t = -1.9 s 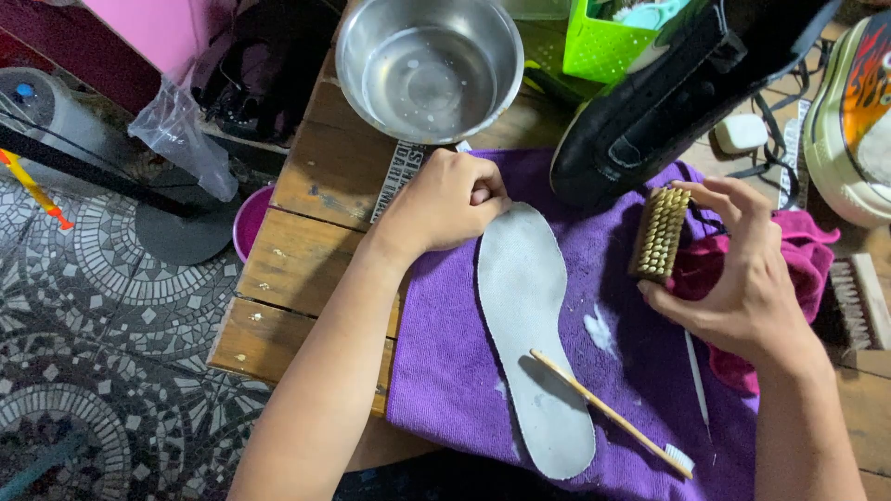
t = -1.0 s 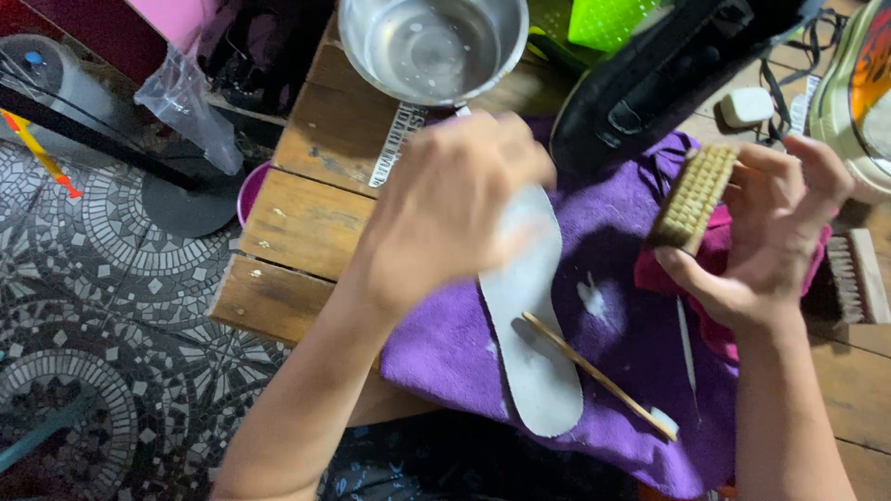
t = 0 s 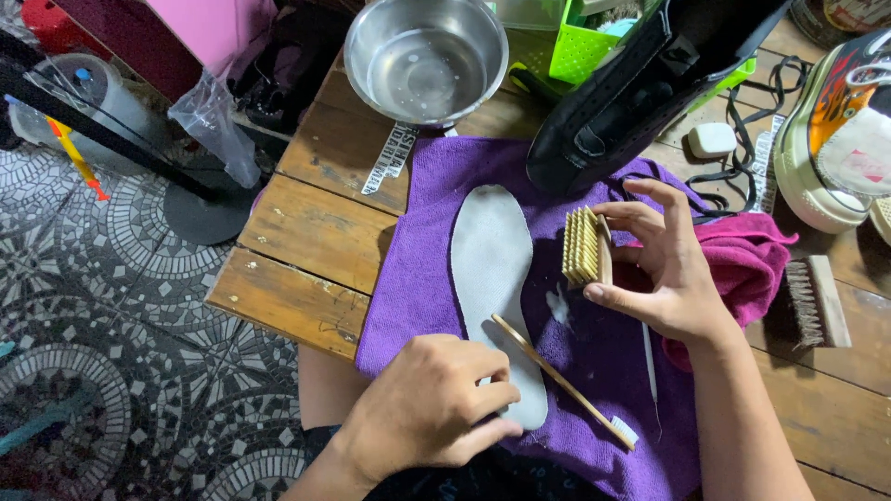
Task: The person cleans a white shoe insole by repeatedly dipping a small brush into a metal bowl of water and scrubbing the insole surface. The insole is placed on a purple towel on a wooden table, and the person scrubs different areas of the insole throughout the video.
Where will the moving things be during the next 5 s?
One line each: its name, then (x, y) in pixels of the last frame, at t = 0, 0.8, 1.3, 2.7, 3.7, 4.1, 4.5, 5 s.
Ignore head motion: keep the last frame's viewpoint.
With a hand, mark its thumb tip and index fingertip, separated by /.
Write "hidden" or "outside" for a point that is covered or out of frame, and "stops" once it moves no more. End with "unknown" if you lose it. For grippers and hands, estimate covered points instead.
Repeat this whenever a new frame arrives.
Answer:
white shoe insole: (496, 302) (538, 325) (539, 334) (539, 334) (507, 339) (502, 336) stops
wooden scrub brush with yellow bristles: (588, 248) (588, 245) (586, 247) (582, 249) (598, 246) (477, 79) (437, 68) (452, 52)
left hand: (520, 426)/(489, 406) (599, 449)/(552, 461) (475, 232)/(471, 209) (503, 213)/(505, 198) (441, 237)/(437, 227) (426, 231)/(442, 232) (425, 233)/(442, 231) (416, 251)/(441, 232)
right hand: (591, 291)/(627, 190) (591, 285)/(623, 191) (590, 287)/(620, 192) (584, 292)/(611, 195) (612, 285)/(617, 211) (453, 111)/(466, 32) (405, 91)/(459, 61) (407, 46)/(455, 27)

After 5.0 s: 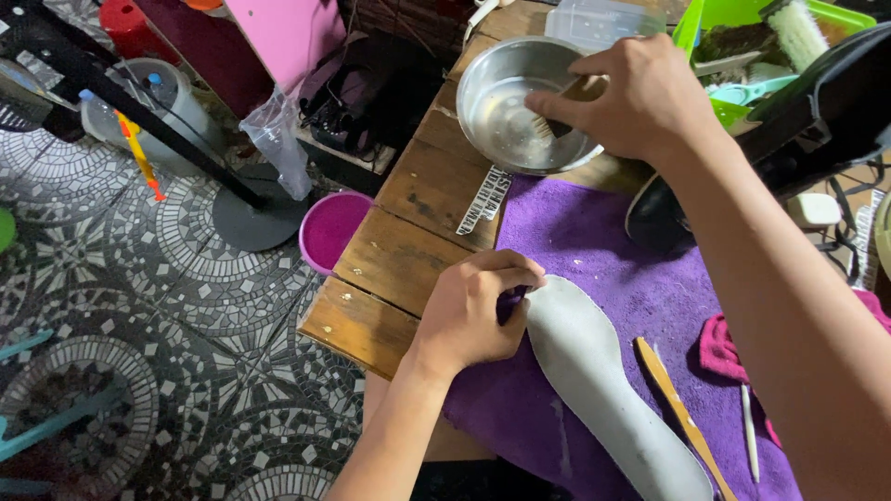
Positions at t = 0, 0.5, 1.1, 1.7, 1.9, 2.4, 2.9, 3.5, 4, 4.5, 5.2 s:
white shoe insole: (606, 399) (608, 402) (608, 407) (610, 406) (610, 402) (613, 406) (611, 403) (611, 403) (620, 412) (611, 402) (621, 415)
wooden scrub brush with yellow bristles: (568, 107) (575, 137) (567, 315) (571, 330) (557, 304) (553, 331) (566, 308) (560, 299) (553, 349) (582, 314) (567, 357)
left hand: (519, 302)/(546, 285) (519, 309)/(549, 288) (520, 304)/(536, 289) (525, 302)/(539, 286) (520, 303)/(539, 287) (523, 303)/(535, 283) (522, 302)/(532, 291) (520, 305)/(526, 300) (520, 305)/(535, 292) stops
right hand: (528, 100)/(570, 83) (575, 118)/(603, 120) (561, 360)/(563, 279) (575, 366)/(559, 301) (545, 346)/(548, 274) (543, 384)/(519, 311) (551, 357)/(546, 293) (549, 347)/(553, 282) (538, 398)/(529, 339) (560, 356)/(565, 295) (553, 410)/(542, 343)

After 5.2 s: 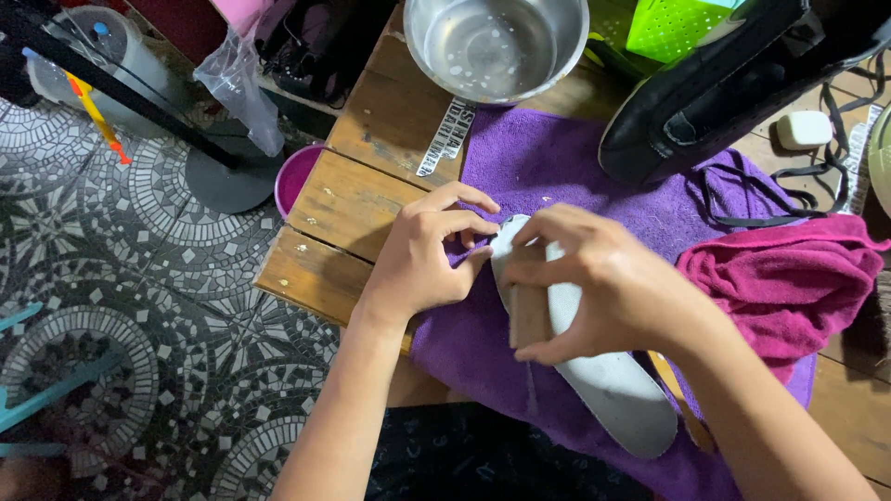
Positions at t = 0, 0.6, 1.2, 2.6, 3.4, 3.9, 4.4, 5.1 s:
wooden scrub brush with yellow bristles: (528, 299) (524, 302) (526, 301) (529, 264) (527, 298) (527, 253) (522, 298) (522, 275)
right hand: (514, 353)/(502, 286) (511, 360)/(497, 293) (514, 360)/(498, 295) (517, 300)/(514, 247) (512, 347)/(504, 283) (517, 299)/(512, 233) (508, 357)/(494, 288) (506, 329)/(486, 263)

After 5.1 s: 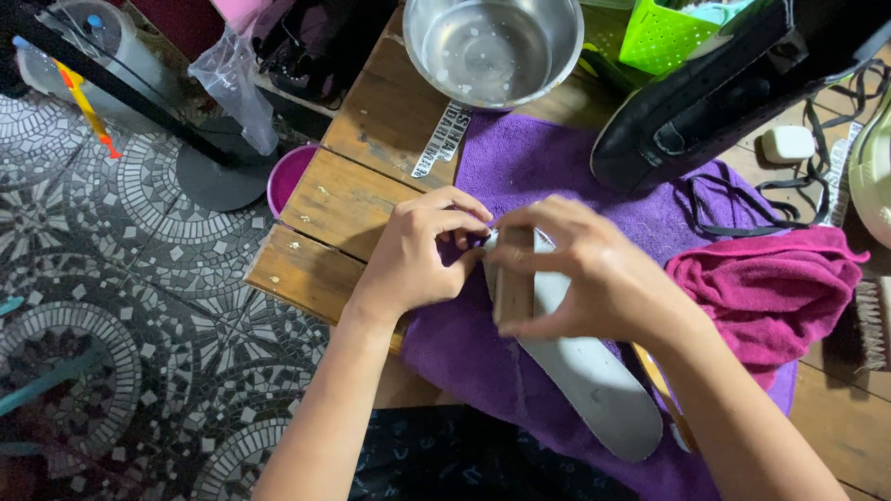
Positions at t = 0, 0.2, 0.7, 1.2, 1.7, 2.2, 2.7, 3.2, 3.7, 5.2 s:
wooden scrub brush with yellow bristles: (514, 277) (518, 296) (532, 251) (518, 309) (546, 278) (514, 306) (555, 275) (527, 313) (534, 265) (525, 250)
right hand: (497, 329)/(479, 264) (499, 342)/(499, 284) (519, 303)/(515, 235) (502, 360)/(496, 296) (531, 329)/(530, 263) (508, 355)/(491, 294) (535, 327)/(539, 256) (512, 372)/(499, 299) (516, 314)/(511, 252) (505, 289)/(508, 225)

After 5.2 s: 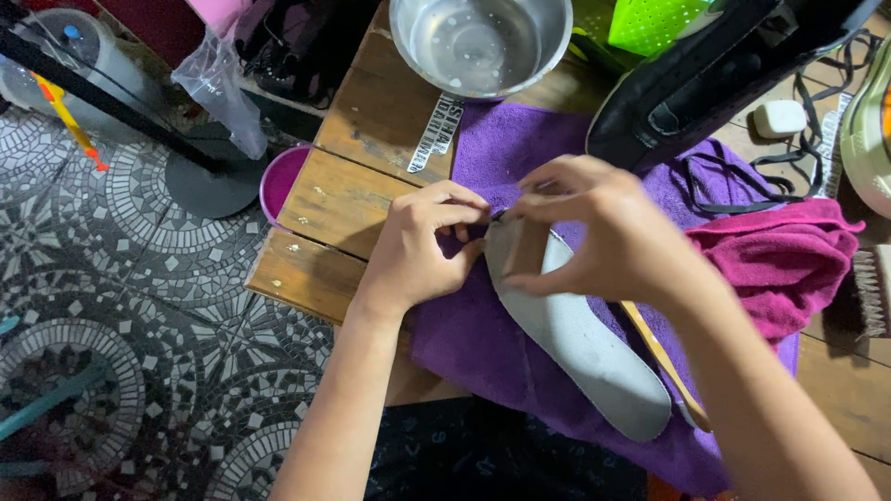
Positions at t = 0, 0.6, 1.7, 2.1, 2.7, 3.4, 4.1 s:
wooden scrub brush with yellow bristles: (526, 239) (506, 232) (562, 314) (565, 323) (574, 248) (626, 357) (619, 361)
left hand: (480, 236)/(490, 224) (473, 237)/(477, 232) (480, 236)/(504, 221) (482, 234)/(507, 221) (483, 234)/(505, 222) (486, 235)/(509, 225) (490, 230)/(506, 213)
right hand: (509, 279)/(508, 215) (505, 278)/(484, 216) (547, 364)/(548, 315) (553, 380)/(542, 317) (562, 294)/(562, 236) (628, 382)/(606, 347) (618, 397)/(588, 345)

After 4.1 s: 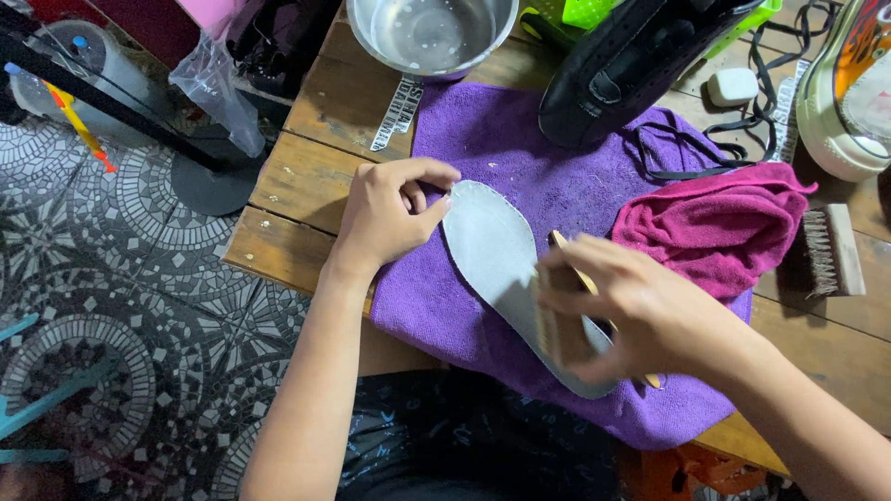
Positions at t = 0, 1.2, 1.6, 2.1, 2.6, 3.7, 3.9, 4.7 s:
white shoe insole: (519, 289) (510, 247) (512, 253) (512, 253) (513, 258) (513, 250) stops
wooden scrub brush with yellow bristles: (561, 316) (544, 281) (523, 195) (537, 224) (504, 179) (439, 11) (432, 9) outside
left hand: (446, 200)/(459, 183) (488, 130)/(498, 128) stops
right hand: (562, 351)/(531, 301) (554, 330)/(545, 247) (533, 240)/(529, 177) (541, 277)/(529, 223) (498, 229)/(491, 163) (418, 31)/outside (406, 25)/outside outside

